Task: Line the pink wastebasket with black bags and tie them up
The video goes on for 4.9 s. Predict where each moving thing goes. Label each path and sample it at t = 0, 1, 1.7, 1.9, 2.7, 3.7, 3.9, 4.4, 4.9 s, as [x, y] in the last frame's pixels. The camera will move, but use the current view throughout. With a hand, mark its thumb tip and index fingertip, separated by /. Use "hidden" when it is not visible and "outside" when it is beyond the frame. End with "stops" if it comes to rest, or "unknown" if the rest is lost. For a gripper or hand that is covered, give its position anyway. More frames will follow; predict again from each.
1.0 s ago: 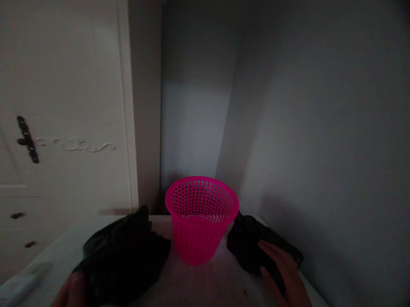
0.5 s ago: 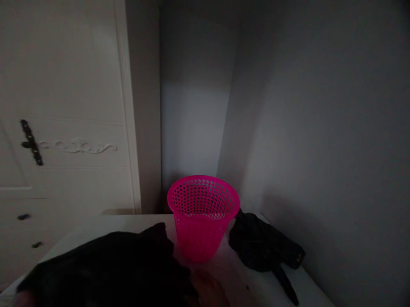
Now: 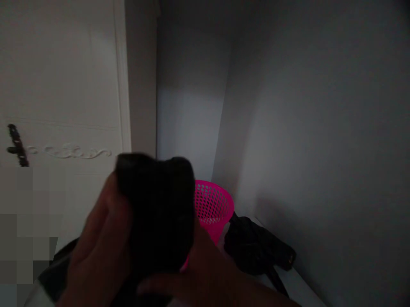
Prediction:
open black plastic bag: [151, 226] [205, 195] [196, 196] [194, 201] [195, 212] [193, 213] [193, 213] [195, 214] [198, 219]
right hand: [145, 290]/[161, 208] [235, 174]/[234, 176] [233, 180]/[228, 184] [232, 182]/[231, 182] [232, 203]/[230, 196] [213, 198]/[214, 198] [223, 201]/[223, 198] [203, 213]/[203, 211] [203, 197]/[200, 196]

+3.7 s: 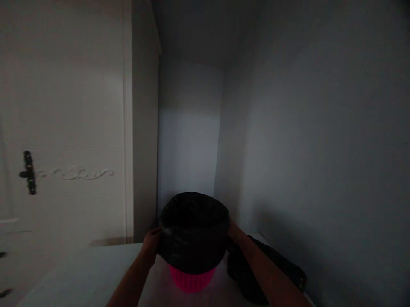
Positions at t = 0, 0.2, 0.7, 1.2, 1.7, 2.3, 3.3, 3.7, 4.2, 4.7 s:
open black plastic bag: [193, 232] [193, 232] [194, 233] [197, 239] [195, 241] [187, 240] stops
left hand: [169, 225]/[166, 229] [161, 224]/[157, 222] [197, 250]/[188, 250] [186, 261]/[185, 232] [157, 248]/[162, 243] [156, 247]/[164, 243] [157, 251]/[165, 244] [158, 248]/[164, 241] [158, 250]/[162, 243] [158, 251]/[161, 245]
right hand: [213, 215]/[215, 214] [223, 218]/[224, 214] [203, 232]/[203, 230] [202, 214]/[199, 213] [233, 237]/[228, 234] [222, 246]/[218, 243] [221, 247]/[223, 240] [223, 244]/[213, 240] [222, 248]/[223, 241] [225, 250]/[225, 243]

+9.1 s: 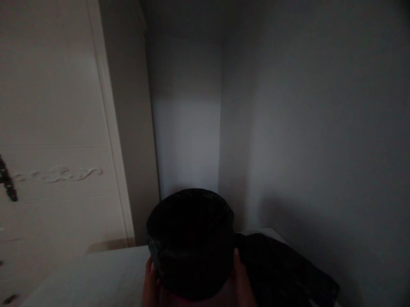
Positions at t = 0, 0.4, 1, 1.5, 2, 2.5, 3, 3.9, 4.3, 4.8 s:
open black plastic bag: [191, 244] [191, 243] [191, 244] [191, 243] [194, 236] [193, 234] [189, 229] [189, 235] [192, 228] [194, 222]

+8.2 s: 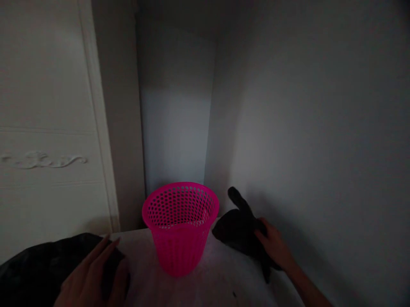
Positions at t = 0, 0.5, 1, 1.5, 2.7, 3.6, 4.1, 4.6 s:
knotted black plastic bag: [242, 231] [234, 168] [189, 202] [185, 209] [181, 206] [181, 220] [180, 228] [182, 221]
right hand: [255, 228]/[251, 224] [237, 145]/[241, 145] [182, 176]/[179, 170] [185, 192]/[190, 193] [184, 189]/[183, 190] [251, 207]/[237, 194] [210, 250]/[209, 209] [226, 198]/[215, 187]

